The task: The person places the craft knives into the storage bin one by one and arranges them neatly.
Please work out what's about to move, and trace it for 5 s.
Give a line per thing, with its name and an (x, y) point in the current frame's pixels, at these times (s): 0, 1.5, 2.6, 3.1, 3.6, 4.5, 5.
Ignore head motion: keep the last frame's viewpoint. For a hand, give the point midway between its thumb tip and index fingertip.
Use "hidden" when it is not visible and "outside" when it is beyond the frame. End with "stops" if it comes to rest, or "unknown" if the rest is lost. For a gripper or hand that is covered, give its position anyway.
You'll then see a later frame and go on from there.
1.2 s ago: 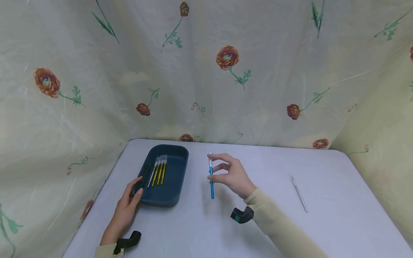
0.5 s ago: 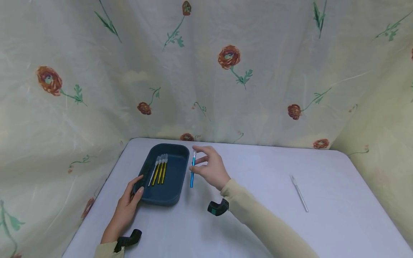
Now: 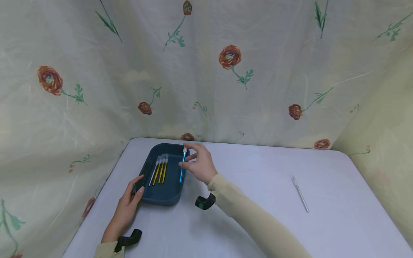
blue craft knife: (183, 166) (162, 167) (158, 170) (158, 170) (158, 171) (160, 168) (160, 168)
right hand: (188, 152) (169, 154) (166, 157) (166, 157) (166, 157) (165, 148) (175, 142)

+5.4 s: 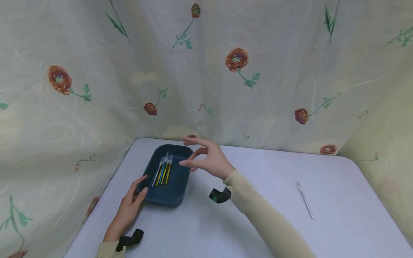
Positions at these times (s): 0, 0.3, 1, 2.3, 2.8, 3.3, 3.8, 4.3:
right hand: (189, 149) (201, 153) (233, 163) (287, 172) (298, 177) (300, 182) (294, 183) (293, 183)

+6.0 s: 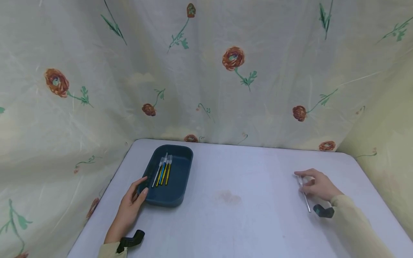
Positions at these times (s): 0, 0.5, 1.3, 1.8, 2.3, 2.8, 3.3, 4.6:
silver craft knife: (304, 193) (304, 194) (285, 187) (262, 180) (239, 170) (228, 165) (218, 164) (186, 159)
right hand: (295, 178) (296, 177) (277, 170) (256, 164) (236, 156) (227, 152) (218, 151) (189, 148)

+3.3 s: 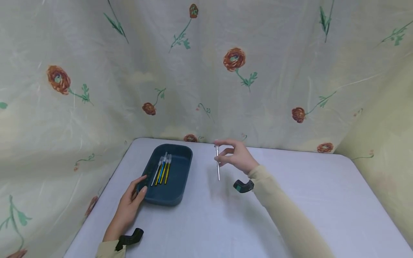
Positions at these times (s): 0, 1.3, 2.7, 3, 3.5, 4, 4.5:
silver craft knife: (218, 163) (186, 158) (167, 168) (166, 169) (165, 169) (166, 171) (166, 174)
right hand: (218, 150) (189, 147) (172, 156) (172, 157) (172, 157) (172, 158) (170, 155)

